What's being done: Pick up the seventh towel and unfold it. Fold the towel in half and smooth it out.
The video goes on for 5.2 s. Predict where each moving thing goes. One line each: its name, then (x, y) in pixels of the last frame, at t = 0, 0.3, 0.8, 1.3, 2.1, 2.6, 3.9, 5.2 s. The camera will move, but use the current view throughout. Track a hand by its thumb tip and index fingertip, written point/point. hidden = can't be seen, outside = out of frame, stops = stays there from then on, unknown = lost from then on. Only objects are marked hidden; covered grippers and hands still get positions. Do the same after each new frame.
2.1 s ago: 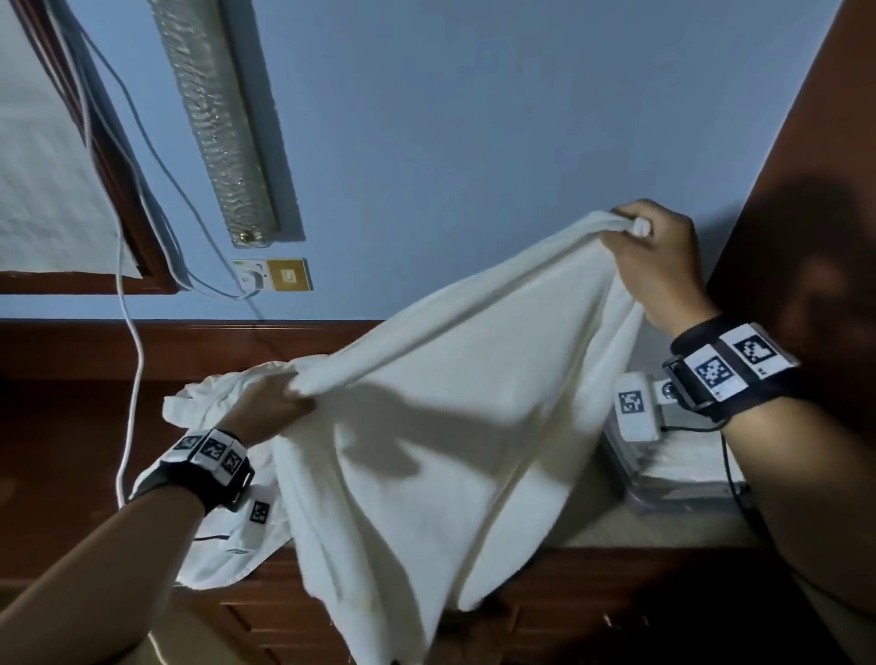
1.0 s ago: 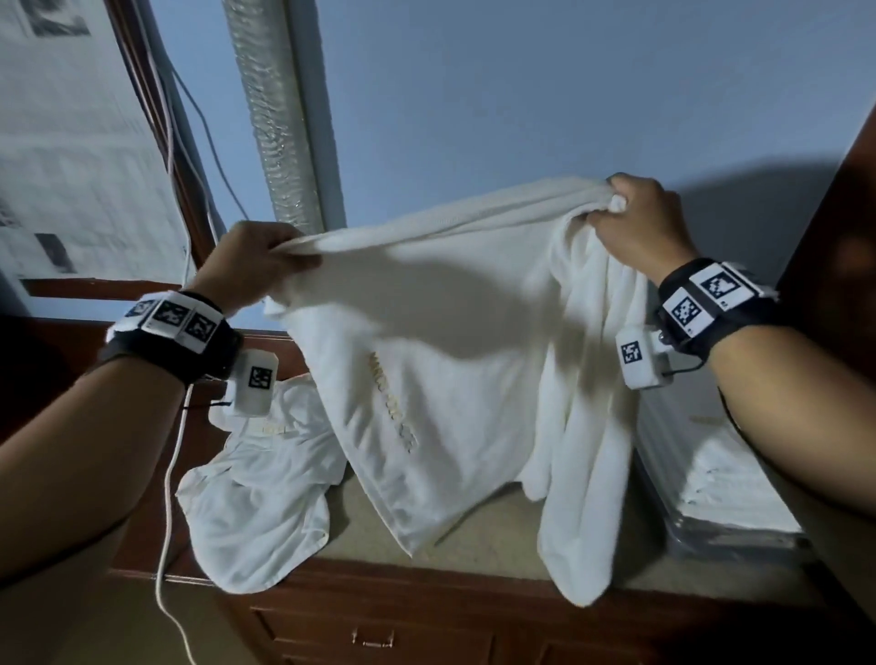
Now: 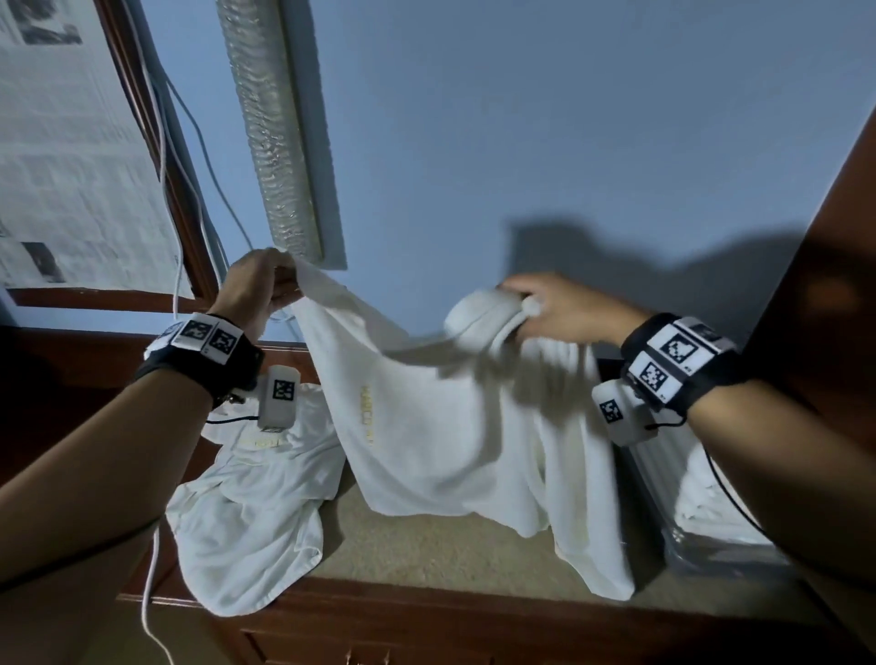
white towel with gold lettering: (465, 425) (464, 514) (458, 479) (467, 491) (520, 431) (438, 371) (433, 362) (463, 430)
left hand: (284, 258)/(295, 262) (375, 275)/(357, 260) (447, 312)/(457, 316) (462, 320)/(454, 317) (234, 387)/(239, 379) (168, 149)/(174, 148) (171, 167)/(155, 139) (435, 221)/(433, 240)
right hand: (511, 338)/(503, 316) (517, 338)/(477, 309) (479, 317)/(476, 321) (471, 308)/(483, 293) (686, 258)/(693, 258) (698, 216)/(703, 220) (731, 211)/(739, 215) (518, 258)/(509, 243)

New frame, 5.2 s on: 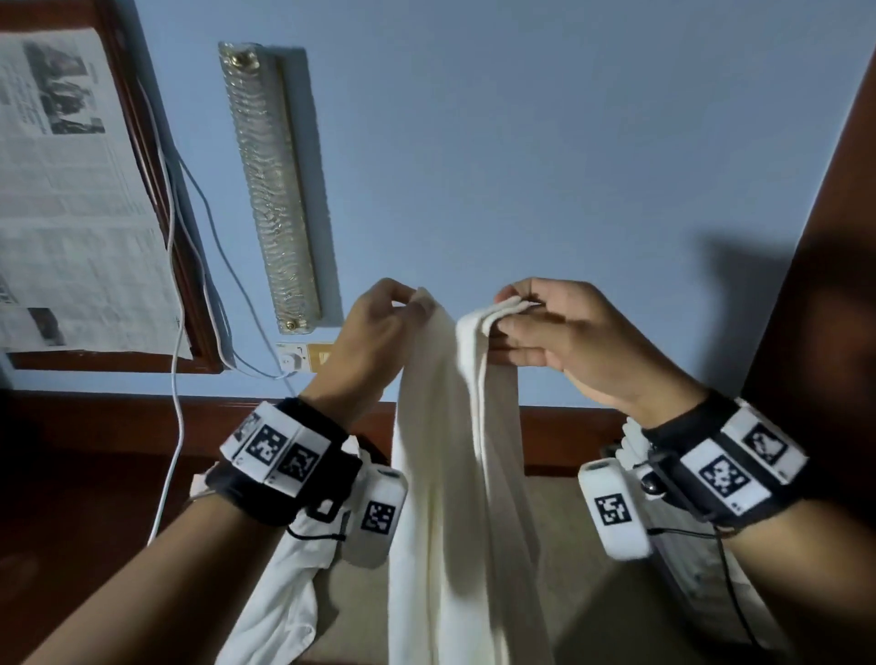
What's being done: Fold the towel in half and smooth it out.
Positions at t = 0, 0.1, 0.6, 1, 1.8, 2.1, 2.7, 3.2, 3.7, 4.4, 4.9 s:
white towel with gold lettering: (458, 500) (466, 510) (454, 540) (447, 559) outside outside outside outside (479, 586) (478, 584) (478, 577)
left hand: (426, 294)/(425, 311) (432, 314)/(430, 329) (452, 380)/(452, 371) (445, 398)/(429, 383) (298, 564)/(314, 540) (285, 652)/(290, 646) outside (368, 565)/(355, 559) (406, 485)/(399, 487) (417, 482)/(410, 472) (440, 504)/(434, 484)
right hand: (505, 328)/(495, 315) (494, 333)/(484, 330) (457, 372)/(467, 361) (451, 401)/(460, 391) (525, 578)/(568, 571) outside/(556, 652) outside (565, 576)/(579, 569) (535, 471)/(540, 480) (522, 485)/(531, 479) (492, 499)/(500, 480)

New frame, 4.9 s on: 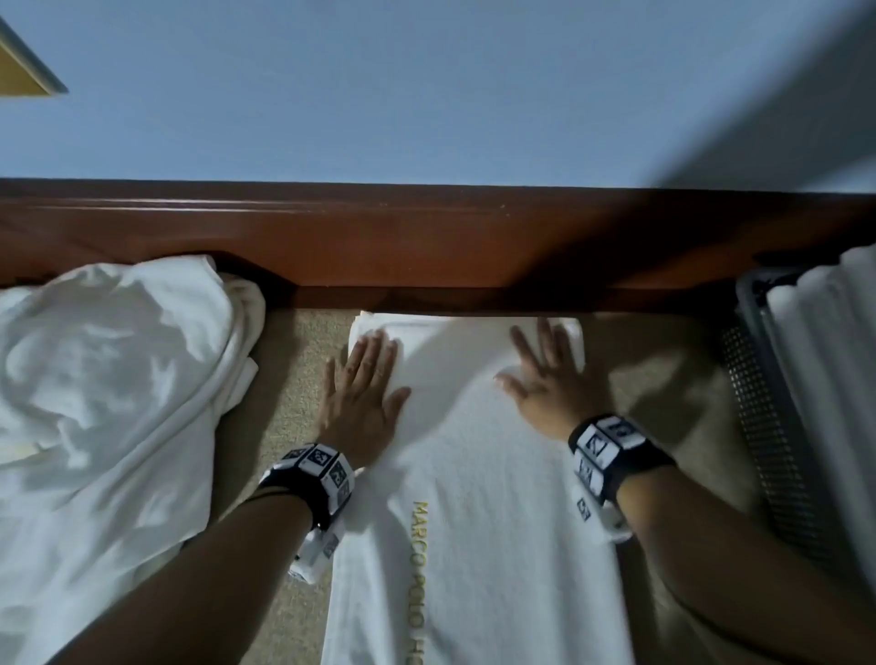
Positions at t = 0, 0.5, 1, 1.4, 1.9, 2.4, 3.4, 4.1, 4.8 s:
white towel with gold lettering: (476, 521) (476, 550) (479, 562) (475, 576) (477, 611) (478, 626) outside outside outside
left hand: (404, 387)/(391, 343) (351, 535)/(340, 531) outside outside outside outside outside outside outside
right hand: (502, 371)/(516, 328) (576, 519)/(577, 460) (605, 643)/(621, 622) outside outside outside outside outside outside

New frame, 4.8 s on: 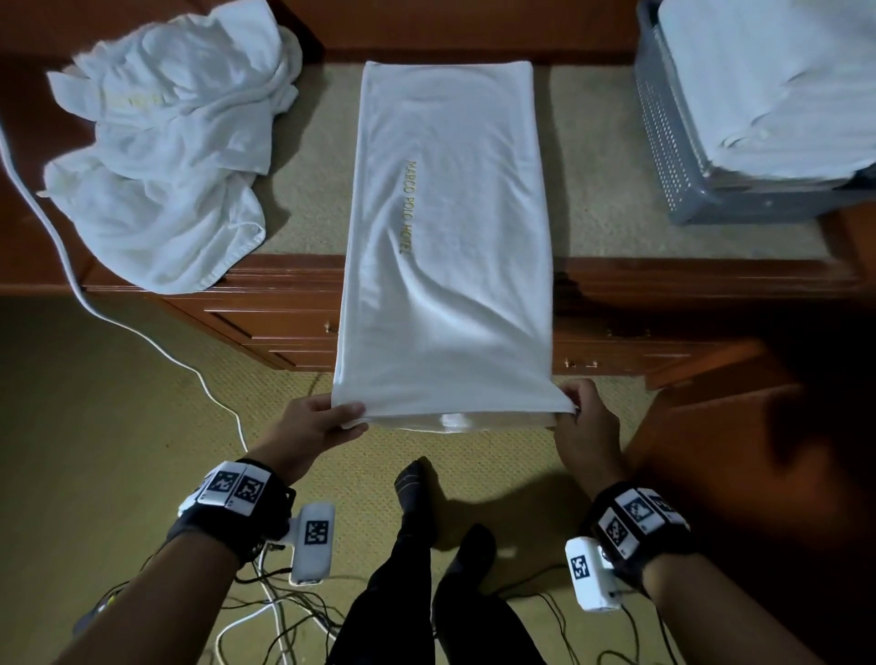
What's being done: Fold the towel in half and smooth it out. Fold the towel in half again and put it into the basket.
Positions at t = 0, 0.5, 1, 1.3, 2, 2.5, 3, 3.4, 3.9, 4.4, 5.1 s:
white towel with gold lettering: (449, 247) (450, 252) (454, 255) (451, 245) (447, 189) (445, 191) (450, 194) (450, 193) (452, 190) (452, 103) outside
left hand: (361, 412)/(364, 408) (356, 413)/(354, 432) (362, 428)/(352, 411) (371, 430)/(354, 429) (385, 258)/(376, 223) (393, 179)/(384, 158) (400, 120)/(388, 104) (412, 99)/(402, 81) (381, 160)/(359, 163) outside outside
right hand: (563, 408)/(556, 391) (565, 424)/(549, 410) (552, 421)/(568, 403) (559, 422)/(561, 402) (494, 269)/(512, 242) (476, 184)/(488, 159) (480, 126)/(488, 102) (473, 102)/(482, 74) (517, 157)/(540, 154) outside outside

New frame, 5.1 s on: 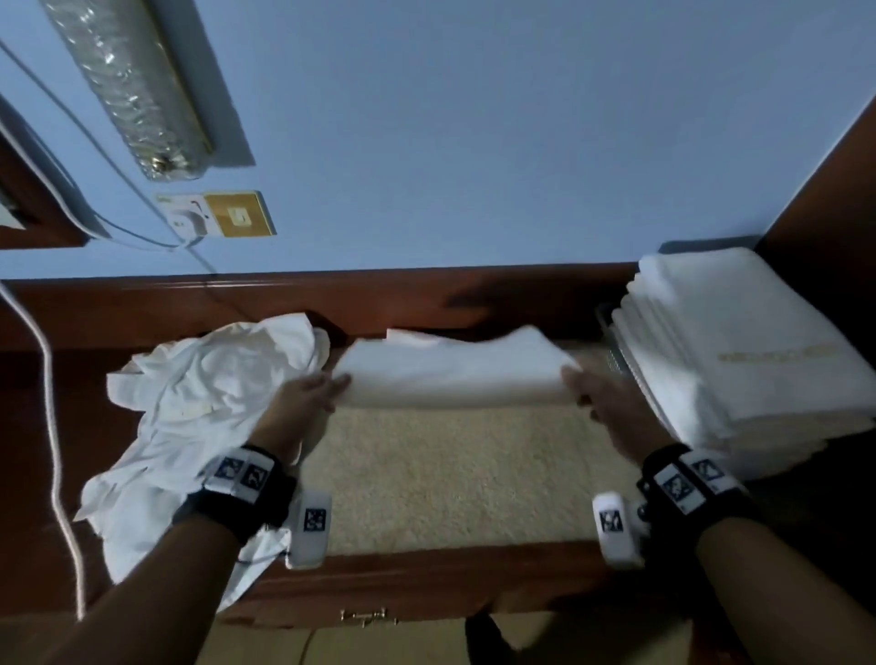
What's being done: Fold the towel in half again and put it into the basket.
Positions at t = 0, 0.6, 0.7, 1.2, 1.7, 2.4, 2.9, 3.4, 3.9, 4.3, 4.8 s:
white towel with gold lettering: (456, 373) (458, 481) (457, 481) (460, 483) (457, 472) (457, 471) (459, 471) (461, 473) (459, 469) (458, 461) (455, 461)
left hand: (351, 376)/(348, 393) (367, 593)/(369, 606) (363, 582)/(366, 597) (374, 543)/(363, 546) (379, 482)/(373, 489) (385, 479)/(377, 468) (380, 411)/(371, 410) (393, 389)/(383, 392) (405, 491)/(397, 469) (399, 471)/(390, 460) (426, 500)/(417, 462)
right hand: (565, 369)/(567, 391) (553, 582)/(557, 592) (558, 572)/(564, 588) (550, 529)/(560, 525) (537, 479)/(544, 484) (534, 471)/(536, 464) (520, 375)/(530, 392) (517, 371)/(527, 363) (515, 481)/(521, 472) (518, 464)/(523, 454) (490, 499)/(493, 458)

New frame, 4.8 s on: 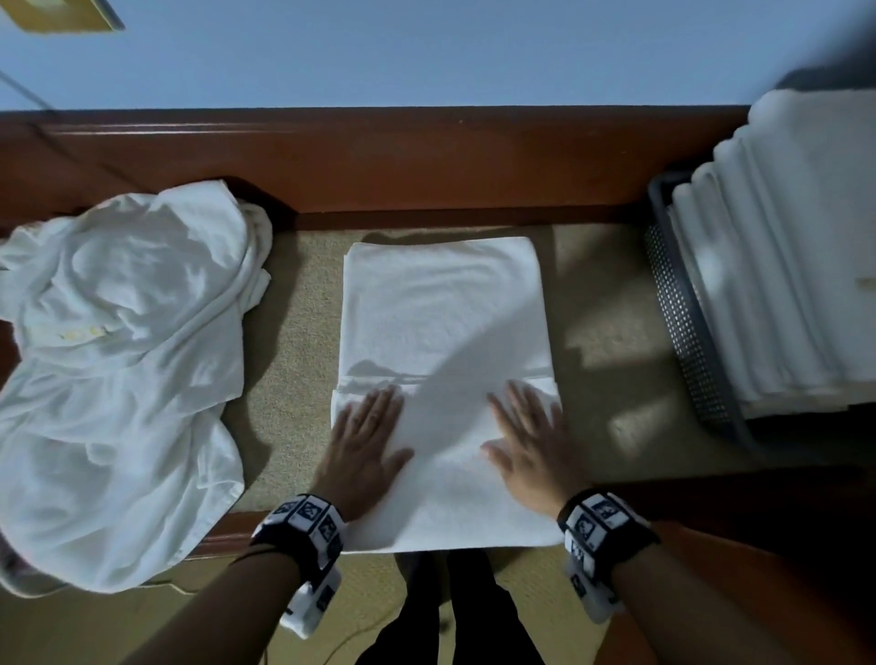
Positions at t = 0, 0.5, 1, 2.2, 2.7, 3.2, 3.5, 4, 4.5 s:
white towel with gold lettering: (445, 398) (446, 400) (450, 414) (462, 500) (446, 383) (444, 374) (441, 368) stops
left hand: (407, 448)/(396, 397) (366, 528)/(362, 490) (331, 544)/(326, 552) (336, 647)/(360, 622) (332, 326)/(319, 326) (346, 341)/(334, 360) (344, 328)/(326, 334) (391, 396)/(380, 358) (393, 334)/(380, 300)
right hand: (488, 444)/(493, 393) (522, 536)/(530, 479) (566, 524)/(571, 520) (608, 603)/(571, 583) (539, 310)/(551, 313) (529, 327)/(546, 329) (523, 315)/(545, 308) (489, 395)/(494, 352) (458, 330)/(466, 292)

